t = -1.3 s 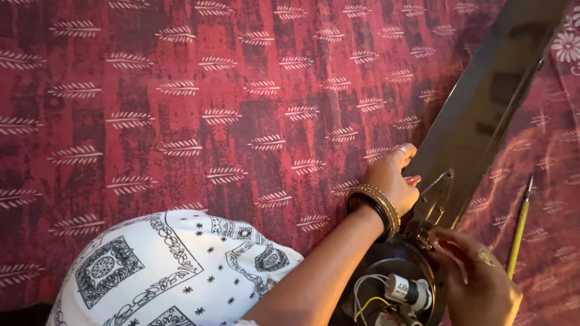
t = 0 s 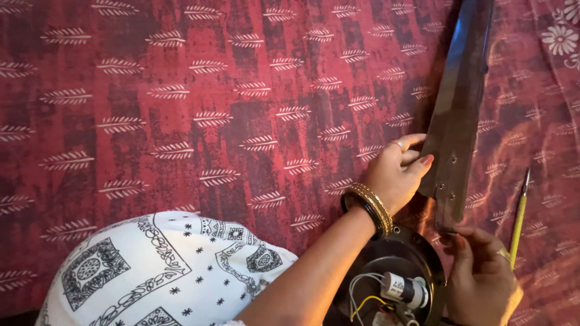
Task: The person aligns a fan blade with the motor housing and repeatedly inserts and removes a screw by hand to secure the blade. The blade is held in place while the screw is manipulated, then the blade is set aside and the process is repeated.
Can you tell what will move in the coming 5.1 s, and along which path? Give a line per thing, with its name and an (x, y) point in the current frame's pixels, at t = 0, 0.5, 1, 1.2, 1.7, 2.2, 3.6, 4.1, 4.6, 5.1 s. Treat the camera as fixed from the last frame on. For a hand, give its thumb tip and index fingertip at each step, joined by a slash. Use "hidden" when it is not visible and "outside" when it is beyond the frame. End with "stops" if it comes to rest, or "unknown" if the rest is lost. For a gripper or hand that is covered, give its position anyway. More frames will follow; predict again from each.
dark glossy fan blade: (460, 101) (446, 100) (435, 97) (435, 95) (449, 101) stops
small metal screw: (444, 238) (448, 236) hidden hidden hidden hidden hidden (467, 258) stops
left hand: (431, 159)/(423, 139) (396, 132)/(393, 110) (370, 129)/(374, 111) (373, 138)/(373, 119) (360, 160)/(340, 126) (360, 169)/(348, 133) (353, 163)/(340, 129) (357, 160)/(341, 126) (328, 199)/(339, 156) (309, 259)/(312, 217)
right hand: (457, 234)/(457, 228) (464, 237)/(470, 233) (427, 251)/(416, 230) (421, 247)/(415, 234) (424, 253)/(414, 238) (423, 257)/(420, 255) (450, 254)/(453, 244) (472, 274)/(478, 259) outside outside

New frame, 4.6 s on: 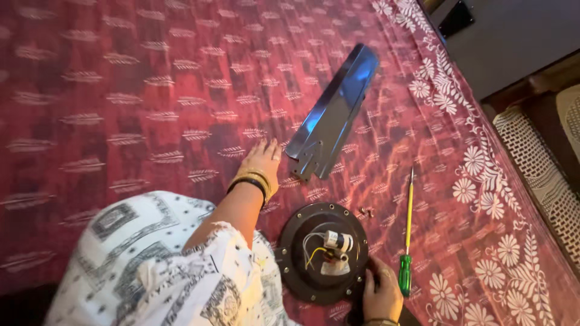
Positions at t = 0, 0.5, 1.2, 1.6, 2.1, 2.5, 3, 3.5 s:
dark glossy fan blade: (334, 110) (334, 110) (334, 110) (334, 110) (353, 108) (344, 107) (348, 109) (347, 96)
small metal screw: (362, 212) (362, 212) (362, 212) (362, 212) (362, 212) (358, 197) (353, 181) (348, 165)
left hand: (271, 173)/(277, 143) (260, 210)/(260, 183) (282, 242)/(286, 226) (286, 184)/(282, 178) (312, 136)/(296, 135) (319, 146)/(302, 134) (324, 150)/(301, 131) (315, 140)/(309, 128)
right hand: (370, 268)/(375, 254) (372, 289)/(375, 276) (367, 288)/(372, 286) (378, 291)/(378, 285) (389, 226)/(388, 218) (371, 203)/(376, 197) (372, 202)/(376, 200) (356, 170)/(352, 167)

